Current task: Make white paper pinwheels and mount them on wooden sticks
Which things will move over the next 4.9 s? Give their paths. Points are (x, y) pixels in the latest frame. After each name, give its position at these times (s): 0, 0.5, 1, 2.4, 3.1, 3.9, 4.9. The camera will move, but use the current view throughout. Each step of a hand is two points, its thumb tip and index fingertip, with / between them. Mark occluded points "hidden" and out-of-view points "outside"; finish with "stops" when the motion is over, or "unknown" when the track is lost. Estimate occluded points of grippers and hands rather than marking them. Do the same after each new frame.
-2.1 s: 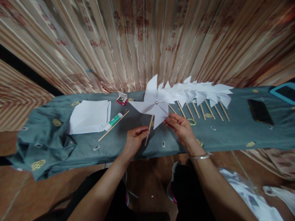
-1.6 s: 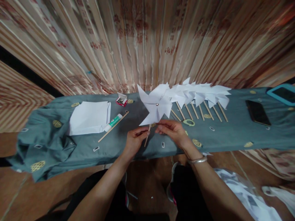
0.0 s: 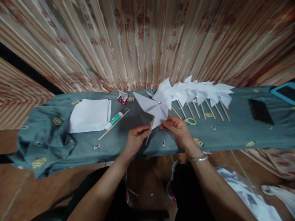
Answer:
white paper pinwheel on a wooden stick: (159, 103) (162, 103) (160, 101) (161, 101) (146, 90) (171, 82) (164, 88)
left hand: (152, 131)/(151, 128) (155, 131)/(155, 127) (155, 130)/(153, 126) (156, 130)/(154, 126) (153, 119)/(150, 117) (153, 120)/(152, 118) (153, 120)/(152, 119)
right hand: (161, 122)/(160, 120) (157, 123)/(157, 124) (172, 114)/(171, 114) (157, 121)/(157, 122) (148, 129)/(147, 130) (172, 113)/(173, 117) (169, 116)/(171, 120)

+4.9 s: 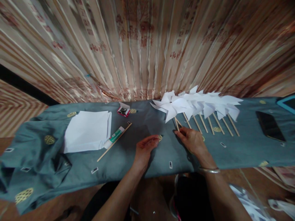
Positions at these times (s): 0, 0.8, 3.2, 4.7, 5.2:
square white paper sheet: (88, 131) (88, 131) (82, 133) (81, 127) (144, 126)
left hand: (160, 140)/(158, 137) (161, 141)/(159, 137) (140, 178)/(157, 177) unknown
right hand: (175, 131)/(178, 134) (176, 131)/(179, 133) (86, 149)/(87, 136) (91, 127)/(95, 133) (157, 144)/(160, 146)

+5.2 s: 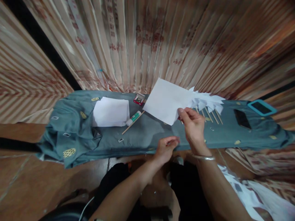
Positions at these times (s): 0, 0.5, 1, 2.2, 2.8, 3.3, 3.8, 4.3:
square white paper sheet: (167, 101) (161, 124) (162, 127) (163, 128) (165, 130) (162, 130) stops
left hand: (179, 141)/(180, 139) (152, 123)/(146, 119) (155, 132)/(148, 117) (159, 136)/(161, 131) (160, 137)/(158, 127) (158, 137)/(158, 129) (156, 137)/(157, 133) (157, 137)/(158, 133)
right hand: (178, 109)/(177, 114) (168, 135)/(162, 131) (175, 137)/(172, 123) (172, 128)/(170, 128) (170, 127)/(169, 127) (166, 126)/(165, 125) stops

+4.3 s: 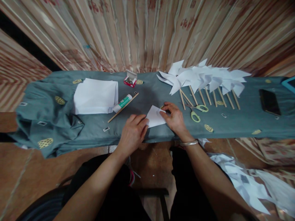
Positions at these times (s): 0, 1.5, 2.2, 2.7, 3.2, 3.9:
left hand: (148, 126)/(150, 121) (153, 140)/(160, 127) (139, 148)/(145, 131) (141, 148)/(146, 132) (143, 148)/(146, 132) (145, 145)/(144, 130)
right hand: (161, 112)/(161, 110) (164, 120)/(165, 110) (182, 118)/(177, 109) (172, 109)/(167, 105) (159, 112)/(159, 103) (155, 119)/(156, 106)

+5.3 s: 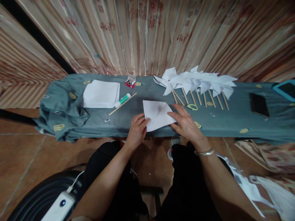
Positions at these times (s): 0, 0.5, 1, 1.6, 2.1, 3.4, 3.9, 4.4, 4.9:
left hand: (144, 125)/(151, 120) (145, 123)/(151, 116) (143, 125)/(144, 125) (144, 121)/(144, 114) (150, 127)/(154, 119) unknown
right hand: (172, 122)/(167, 114) (159, 125)/(153, 124) (161, 129)/(155, 128) (164, 119)/(165, 122) (165, 121)/(167, 124) (165, 118)/(168, 121) (165, 118)/(168, 121) (160, 121)/(159, 120) (169, 123)/(166, 121)

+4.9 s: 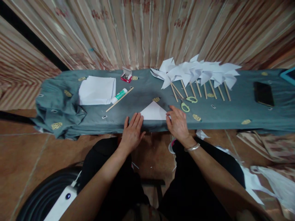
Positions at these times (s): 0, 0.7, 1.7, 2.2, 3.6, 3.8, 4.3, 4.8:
square white paper sheet: (153, 112) (154, 112) (151, 105) (154, 109) (147, 90) (141, 85) (132, 80) (133, 85)
scissors with light green handles: (185, 102) (185, 102) (185, 102) (184, 102) (187, 120) (177, 114) (159, 119) (155, 120)
left hand: (143, 131)/(144, 116) (136, 132)/(135, 119) (134, 113)/(134, 110) (143, 106)/(140, 108) (135, 94)/(134, 93) (129, 90)/(128, 91) (118, 86)/(118, 91) (121, 89)/(120, 92)
right hand: (167, 117)/(164, 115) (177, 119)/(171, 113) (168, 111)/(168, 109) (185, 101)/(183, 95) (189, 125)/(187, 120) (178, 118)/(178, 112) (157, 121)/(148, 115) (151, 122)/(144, 118)

